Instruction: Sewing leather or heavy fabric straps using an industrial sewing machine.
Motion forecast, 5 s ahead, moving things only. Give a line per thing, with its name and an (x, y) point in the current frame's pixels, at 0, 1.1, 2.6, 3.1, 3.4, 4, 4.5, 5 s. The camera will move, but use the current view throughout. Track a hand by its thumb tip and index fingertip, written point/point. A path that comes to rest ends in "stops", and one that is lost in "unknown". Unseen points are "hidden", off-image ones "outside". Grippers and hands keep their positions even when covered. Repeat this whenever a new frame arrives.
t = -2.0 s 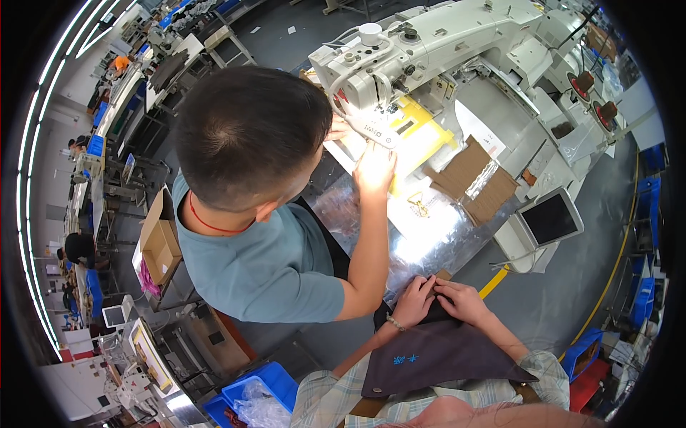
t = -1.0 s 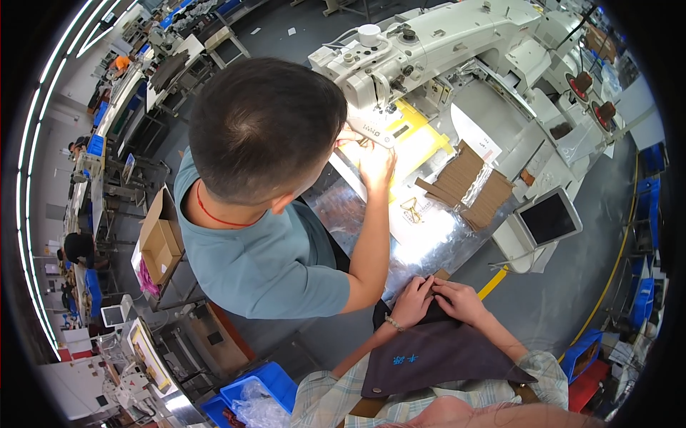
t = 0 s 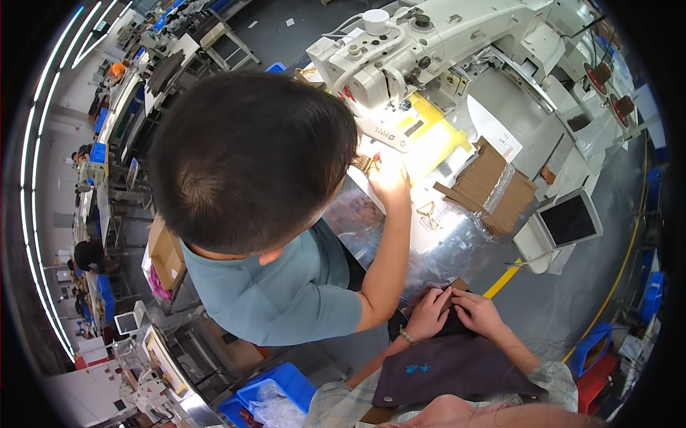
brown webbing strap: (456, 287) (454, 287) (451, 281) (457, 279) (460, 278) (457, 294) (450, 306) (451, 306)
left hand: (448, 311)/(451, 286) (446, 312)/(451, 286) (438, 296)/(433, 275) (421, 288)/(414, 266) (417, 290)/(412, 269) (426, 301)/(425, 284) (422, 301)/(424, 288) (423, 302)/(426, 291)
right hand: (459, 309)/(455, 301) (457, 309)/(454, 302) (478, 282)/(477, 275) (490, 286)/(490, 280) (492, 289)/(492, 282) (491, 283)/(491, 272) (468, 301)/(463, 297) (466, 303)/(462, 299)

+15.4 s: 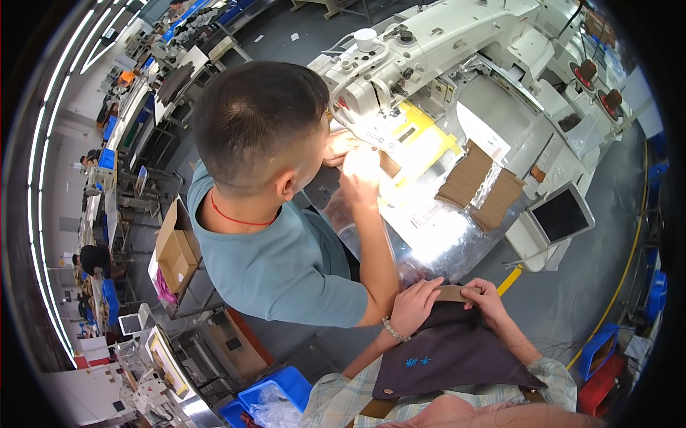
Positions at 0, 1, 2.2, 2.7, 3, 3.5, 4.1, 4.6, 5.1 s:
left hand: (439, 292)/(441, 279) (440, 290)/(442, 278) (437, 293)/(440, 281) (439, 295)/(441, 283) (439, 295)/(442, 284) (444, 299)/(445, 288) stops

